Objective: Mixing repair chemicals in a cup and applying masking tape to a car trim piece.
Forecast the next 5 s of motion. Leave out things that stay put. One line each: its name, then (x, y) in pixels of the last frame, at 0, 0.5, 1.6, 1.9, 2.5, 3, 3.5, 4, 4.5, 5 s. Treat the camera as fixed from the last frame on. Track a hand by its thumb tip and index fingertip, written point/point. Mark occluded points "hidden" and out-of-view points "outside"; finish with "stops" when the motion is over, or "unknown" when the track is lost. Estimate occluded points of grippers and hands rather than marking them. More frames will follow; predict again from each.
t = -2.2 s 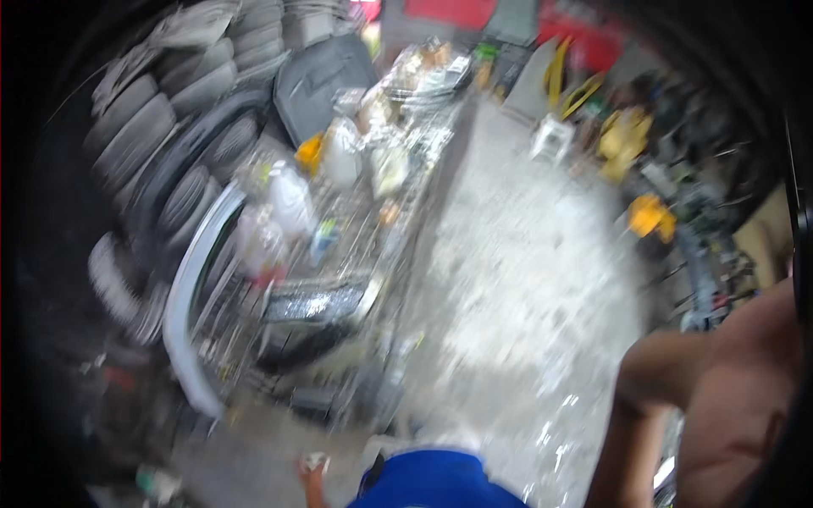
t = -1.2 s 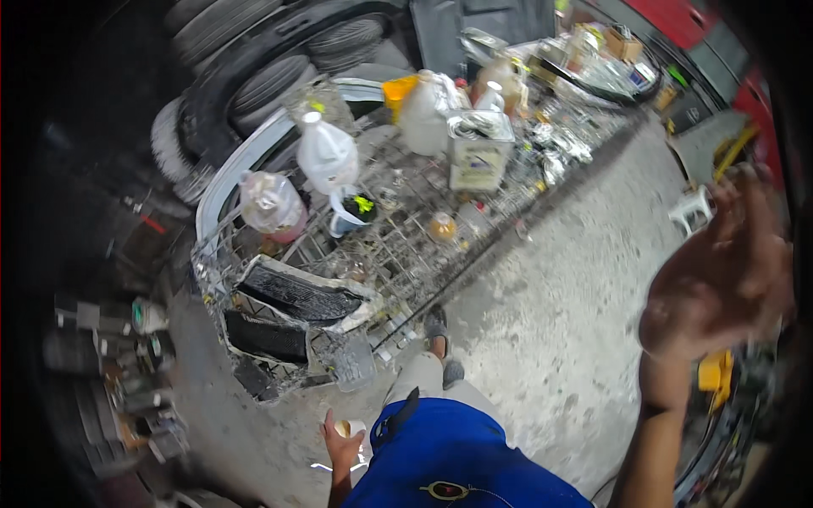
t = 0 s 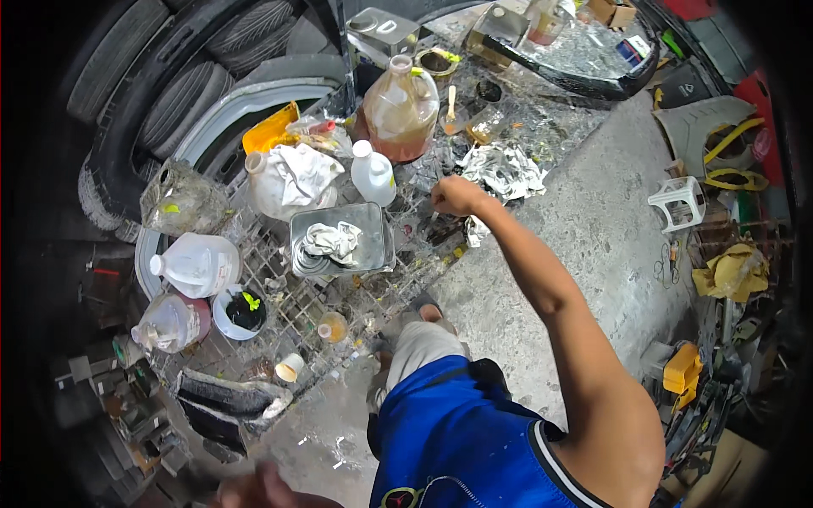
white paper cup: (290, 368) (290, 368) (290, 368) (290, 368) (290, 368) (296, 362) (275, 377) (270, 411) (286, 406) (282, 400)
plastic jug of pink liquid with rag on handle: (171, 324) (171, 324) (171, 324) (168, 319) (159, 363) (236, 486) (253, 491) (259, 469) (251, 470) (259, 466)
metal stirring blade with green handle: hidden (530, 206) (532, 265) (512, 342) (437, 305) (383, 335) (326, 366) (262, 397) (274, 398) (282, 378)
right hand: (439, 205)/(435, 200) (529, 187)/(525, 186) (528, 266)/(528, 256) (518, 349)/(519, 346) (430, 319)/(429, 301) (310, 364)/(285, 346) (288, 385)/(268, 362) (285, 417)/(254, 395) (298, 414)/(270, 391) (298, 413)/(272, 382)

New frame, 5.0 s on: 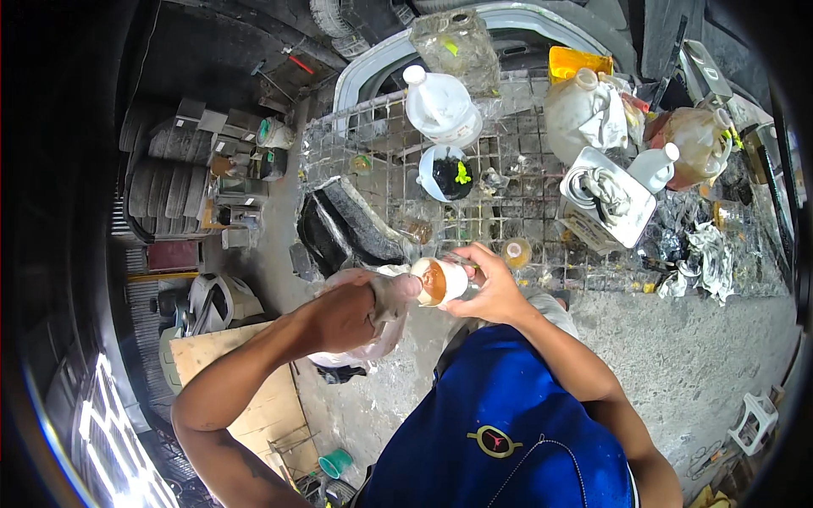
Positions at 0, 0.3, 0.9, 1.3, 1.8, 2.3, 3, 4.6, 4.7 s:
white paper cup: (440, 281) (440, 266) (523, 259) (429, 150) (383, 121) (367, 124) (371, 122) (434, 282) (437, 283)
plastic jug of pink liquid with rag on handle: (363, 317) (373, 298) (344, 157) (383, 154) (376, 155) stops
metal stirring blade with green handle: (462, 263) (478, 253) (572, 244) (463, 148) (387, 102) (377, 106) (379, 104) hidden hidden
left hand: (381, 312)/(396, 301) (365, 297)/(380, 272) (327, 139)/(332, 129) (385, 156)/(386, 148) (387, 233)/(386, 227) (441, 346)/(438, 349) (442, 335)/(443, 338) (431, 289)/(464, 251) (434, 291)/(466, 252)
right hand: (447, 303)/(448, 259) (443, 299)/(453, 240) (504, 284)/(539, 239) (422, 178)/(449, 132) (394, 140)/(393, 103) (381, 139)/(373, 102) (389, 135)/(373, 102) (447, 313)/(442, 238) (451, 312)/(451, 234)

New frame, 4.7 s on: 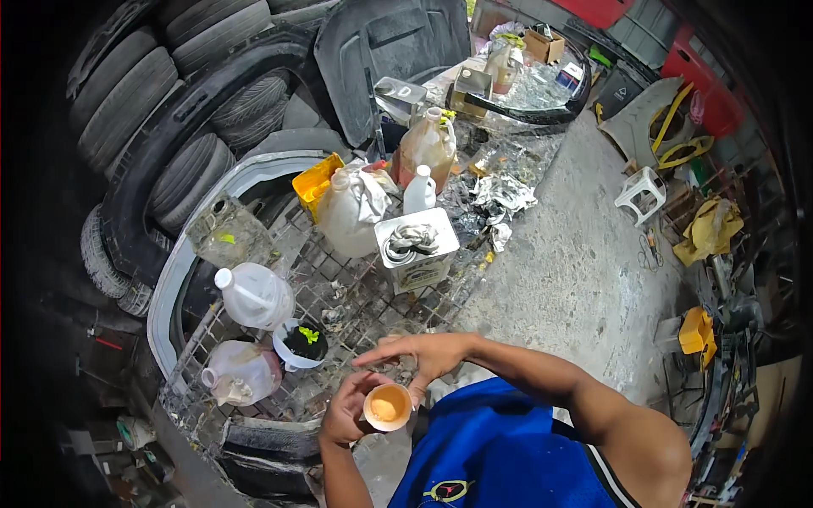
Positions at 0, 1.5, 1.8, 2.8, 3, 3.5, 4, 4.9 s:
white paper cup: (386, 406) (438, 434) (418, 373) (406, 323) (408, 323) (404, 430) (471, 489) (628, 462)
small white plastic bottle: (419, 192) (433, 186) (449, 162) (450, 239) (448, 250) (456, 171) hidden hidden
metal stirring blade with green handle: hidden hidden hidden (435, 289) (441, 269) hidden hidden hidden
left hand: (390, 413)/(376, 370) (456, 416)/(421, 447) (444, 367)/(398, 388) (439, 320)/(380, 328) (443, 323)/(382, 336) (425, 414)/(392, 433) (469, 473)/(465, 496) (617, 461)/(617, 465)
right hand: (418, 408)/(357, 368) (424, 153)/(427, 164) (431, 136)/(420, 141) (424, 250)/(417, 257) (435, 239)/(427, 250) (451, 136)/(444, 145) (388, 192)/(379, 187) (400, 213)/(391, 210)

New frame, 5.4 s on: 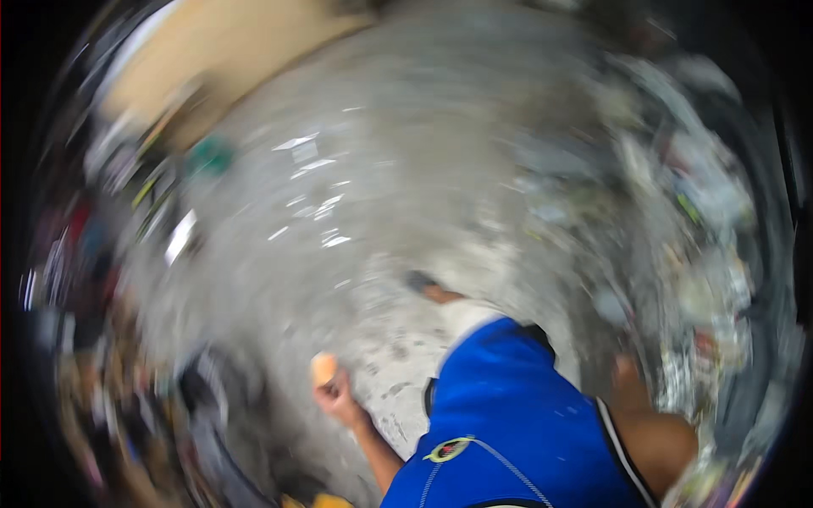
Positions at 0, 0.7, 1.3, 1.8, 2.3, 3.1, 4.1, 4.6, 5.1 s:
white paper cup: (325, 371) (245, 376) (161, 316) (135, 295) (118, 281) (103, 240) (142, 219) (135, 213) (143, 208)
metal stirring blade with green handle: hidden (272, 157) (191, 161) (150, 167) hidden hidden hidden hidden (155, 170)
left hand: (351, 362)/(333, 363) (247, 367)/(244, 383) (163, 312)/(162, 327) (136, 288)/(135, 301) (119, 275)/(118, 285) (106, 235)/(103, 244) (143, 218)/(140, 221) (138, 212)/(133, 214) (145, 211)/(140, 207)
right hand: (629, 340)/(632, 333) (278, 164)/(271, 159) (338, 204)/(344, 204) (147, 174)/(151, 171) (218, 206)/(223, 206) (185, 187)/(189, 187) (216, 221)/(222, 220) (233, 215)/(239, 211) (156, 174)/(155, 167)

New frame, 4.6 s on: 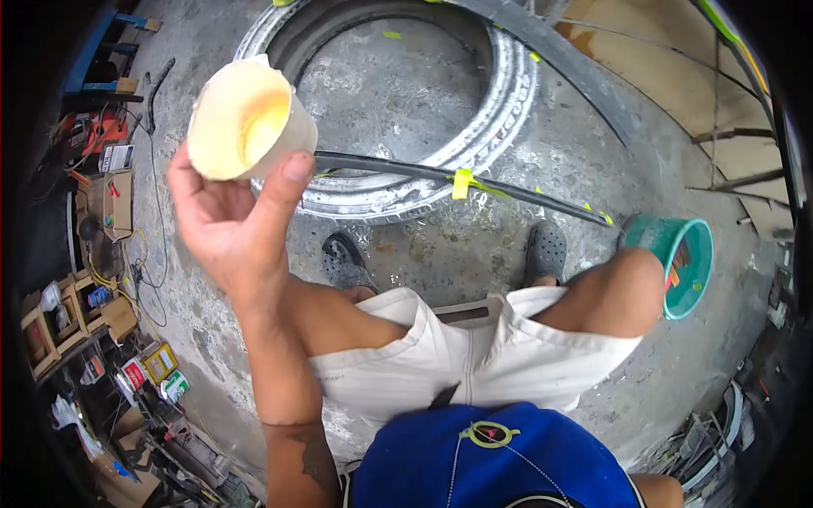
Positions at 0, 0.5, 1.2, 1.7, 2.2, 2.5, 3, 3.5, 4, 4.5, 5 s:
white paper cup: (250, 122) (431, 218) (391, 203) (378, 193) (373, 190) (368, 185) (366, 183) (361, 181) (357, 177) (355, 178) (338, 175)
metal stirring blade with green handle: hidden (748, 276) (405, 205) (401, 190) (428, 194) (406, 216) (395, 183) (404, 181) (394, 191) (409, 177) (384, 174)
left hand: (305, 152)/(221, 117) (436, 270)/(398, 173) (396, 243)/(369, 176) (382, 233)/(356, 170) (380, 229)/(346, 164) (375, 219)/(337, 158) (373, 221)/(338, 158) (369, 217)/(333, 152) (370, 211)/(327, 152) (368, 205)/(322, 150) (362, 198)/(292, 155)
right hand: (552, 325)/(559, 321) (730, 289)/(754, 263) (467, 226)/(443, 218) (453, 207)/(421, 190) (460, 197)/(442, 184) (461, 208)/(435, 197) (448, 200)/(429, 189) (478, 186)/(432, 180) (450, 220)/(413, 212) (452, 192)/(423, 179) (456, 204)/(422, 202)

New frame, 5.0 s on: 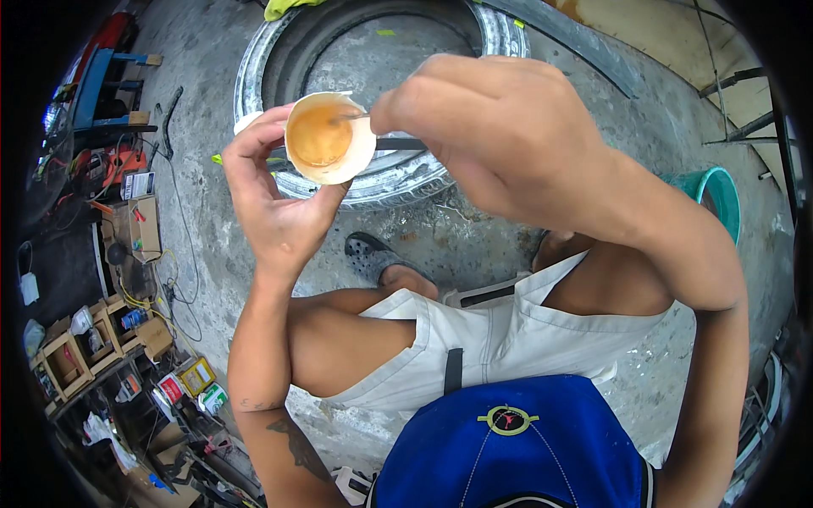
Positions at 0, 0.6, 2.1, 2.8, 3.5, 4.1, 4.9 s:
white paper cup: (329, 138) (345, 137) (342, 139) (345, 137) (341, 143) (344, 142) (349, 142)
metal stirring blade with green handle: (358, 116) (373, 135) (356, 163) (373, 122) (370, 130) (356, 124) (392, 126)
left hand: (356, 161)/(283, 124) (370, 168)/(310, 122) (361, 164)/(293, 122) (363, 167)/(300, 124) (362, 170)/(294, 129) (362, 171)/(297, 125) (368, 174)/(304, 127)
right hand: (437, 139)/(396, 132) (438, 134)/(398, 124) (442, 160)/(398, 157) (440, 140)/(402, 130) (452, 148)/(404, 143) (456, 133)/(399, 128) (441, 135)/(406, 120)

